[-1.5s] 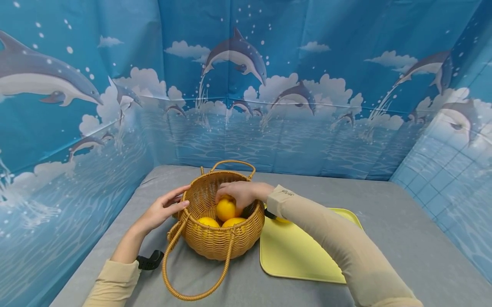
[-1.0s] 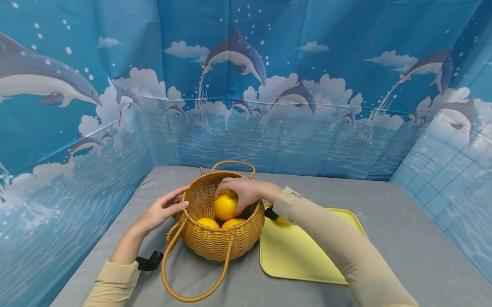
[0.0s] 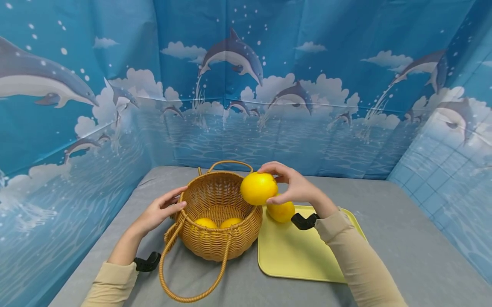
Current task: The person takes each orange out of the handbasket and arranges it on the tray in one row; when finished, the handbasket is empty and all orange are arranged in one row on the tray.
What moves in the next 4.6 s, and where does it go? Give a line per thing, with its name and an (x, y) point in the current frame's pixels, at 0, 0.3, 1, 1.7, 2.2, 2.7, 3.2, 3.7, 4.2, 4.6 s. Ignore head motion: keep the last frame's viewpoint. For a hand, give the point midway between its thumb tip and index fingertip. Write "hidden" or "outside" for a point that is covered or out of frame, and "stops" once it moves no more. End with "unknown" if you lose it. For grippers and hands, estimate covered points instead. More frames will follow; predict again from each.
orange: (258, 188) (279, 190) (314, 205) (312, 215) (309, 211) (307, 208) (306, 207) (301, 208) stops
right hand: (271, 186) (291, 188) (324, 201) (321, 209) (320, 203) (319, 198) (314, 203) (312, 204) stops

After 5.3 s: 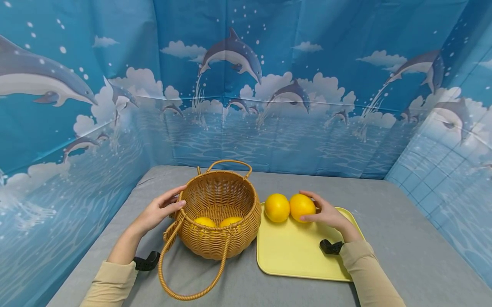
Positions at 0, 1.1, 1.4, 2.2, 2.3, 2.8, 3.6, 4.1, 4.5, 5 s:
orange: (302, 208) (315, 200) (320, 199) stops
orange: (277, 208) (290, 204) stops
right hand: (308, 204) (309, 198) (310, 198) (311, 197) (311, 196) (312, 194) (295, 176) (253, 185) (238, 199) (238, 210)

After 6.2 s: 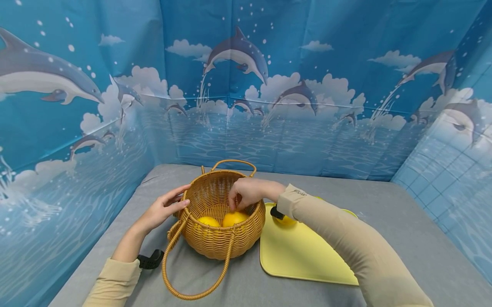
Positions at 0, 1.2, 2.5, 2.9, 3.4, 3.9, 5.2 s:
orange: (235, 220) (231, 216) (227, 214) (226, 214) (227, 215) (227, 214) (292, 176)
right hand: (242, 210) (237, 206) (234, 211) (236, 214) (235, 216) (235, 215) (300, 175)

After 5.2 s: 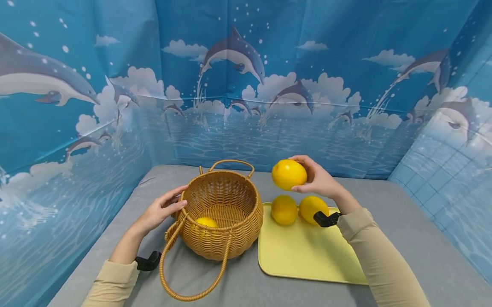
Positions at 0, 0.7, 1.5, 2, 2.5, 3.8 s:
orange: (289, 175) (331, 188) (344, 200) (345, 206) (344, 209) (335, 214)
right hand: (297, 174) (338, 184) (352, 196) (354, 200) (353, 205) (345, 209)

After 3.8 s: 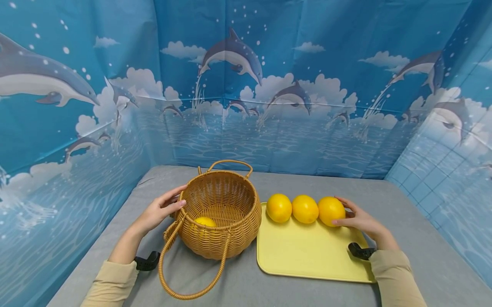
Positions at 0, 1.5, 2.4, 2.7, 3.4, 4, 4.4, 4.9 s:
orange: (279, 208) (281, 197) stops
right hand: (342, 208) (344, 201) (280, 166) (246, 171) (216, 198) (212, 211) (211, 221) (214, 222)

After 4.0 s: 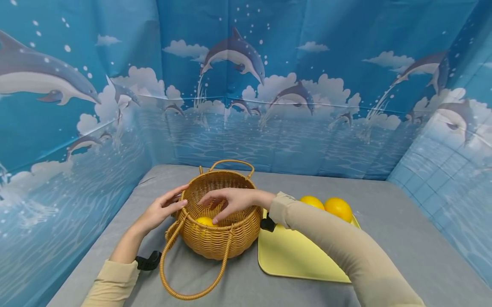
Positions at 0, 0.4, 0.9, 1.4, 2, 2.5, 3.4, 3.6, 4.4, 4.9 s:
orange: (205, 223) (205, 223) (206, 221) (210, 219) (214, 218) (215, 217) (217, 217) (217, 218) (217, 214) (218, 204)
right hand: (213, 211) (213, 222) (215, 222) (220, 217) (220, 218) (221, 215) (223, 218) (223, 219) (223, 215) (224, 203)

